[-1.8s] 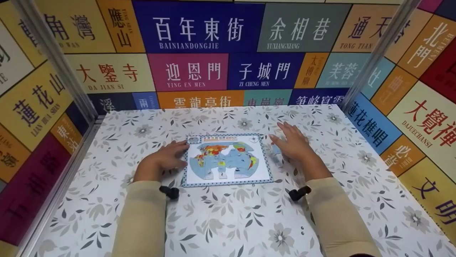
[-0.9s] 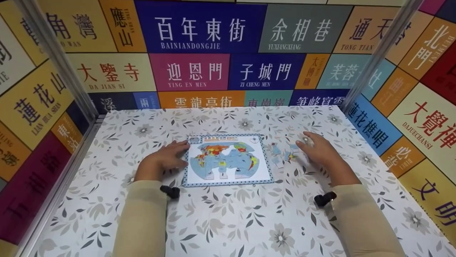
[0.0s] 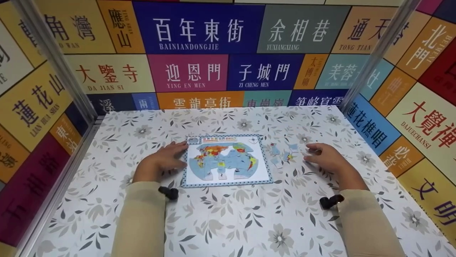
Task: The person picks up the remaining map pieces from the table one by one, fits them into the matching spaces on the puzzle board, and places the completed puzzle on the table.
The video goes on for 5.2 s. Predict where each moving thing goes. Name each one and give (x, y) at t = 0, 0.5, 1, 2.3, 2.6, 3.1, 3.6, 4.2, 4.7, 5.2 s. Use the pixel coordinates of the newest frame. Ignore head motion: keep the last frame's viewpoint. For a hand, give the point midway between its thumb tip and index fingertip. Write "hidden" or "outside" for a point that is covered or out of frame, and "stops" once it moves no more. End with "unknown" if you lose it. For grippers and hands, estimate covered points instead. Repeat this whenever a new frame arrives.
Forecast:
light blue map puzzle piece: (306, 156) (306, 156) (307, 157) (291, 152) (281, 152) (266, 151) (257, 152) (254, 153) stops
right hand: (308, 148) (308, 153) (307, 153) (293, 150) (284, 149) (270, 147) (262, 149) (259, 152) stops

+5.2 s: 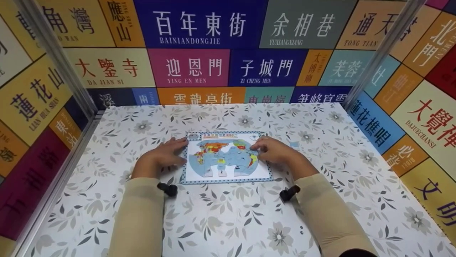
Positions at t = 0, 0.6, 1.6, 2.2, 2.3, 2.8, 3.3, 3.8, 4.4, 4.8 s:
right hand: (258, 150) (259, 149) (279, 136) (293, 134) (295, 134) (300, 138) (298, 142) (297, 143) stops

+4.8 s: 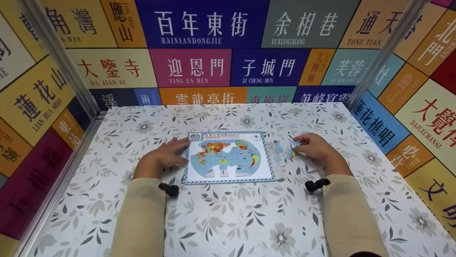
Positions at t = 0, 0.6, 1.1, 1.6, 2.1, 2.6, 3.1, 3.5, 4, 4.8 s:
light blue map puzzle piece: (295, 143) (284, 141) (269, 141) (251, 148) (234, 154) (232, 162) (232, 168) stops
right hand: (297, 141) (286, 138) (273, 140) (253, 147) (236, 154) (235, 161) (235, 167) stops

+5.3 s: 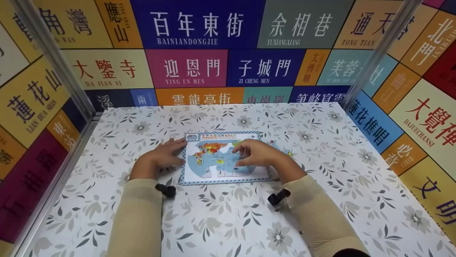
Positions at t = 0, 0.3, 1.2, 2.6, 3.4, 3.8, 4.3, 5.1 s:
blue and yellow map puzzle piece: (289, 153) hidden hidden (286, 153) (285, 150) (276, 145) (271, 144) (233, 148)
right hand: (240, 156) (252, 147) (283, 142) (289, 150) (289, 149) (280, 143) (271, 144) (233, 147)

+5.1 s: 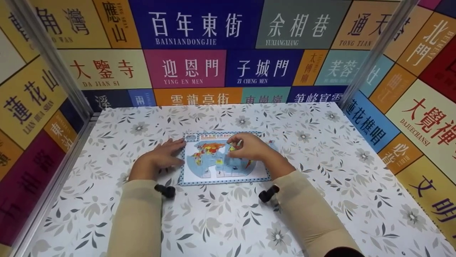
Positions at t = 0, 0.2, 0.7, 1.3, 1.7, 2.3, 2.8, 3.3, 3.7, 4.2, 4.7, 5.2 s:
blue and yellow map puzzle piece: (232, 148) (221, 149) (203, 150) (195, 151) (195, 152) (196, 156) stops
right hand: (232, 147) (222, 148) (205, 147) (196, 145) (196, 146) (196, 147) (198, 147) (199, 144) (203, 139) (226, 136) (252, 137) (269, 139)

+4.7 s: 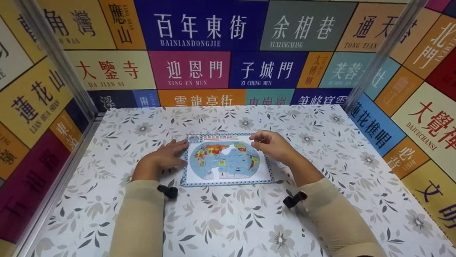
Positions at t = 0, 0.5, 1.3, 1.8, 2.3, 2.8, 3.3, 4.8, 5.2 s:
blue and white map puzzle piece: (278, 161) (278, 161) (278, 161) (278, 161) (278, 162) (277, 160) (268, 159) (218, 164) (216, 168)
right hand: (255, 139) (273, 141) (281, 155) (280, 160) (280, 161) (280, 159) (271, 157) (222, 163) (220, 166)

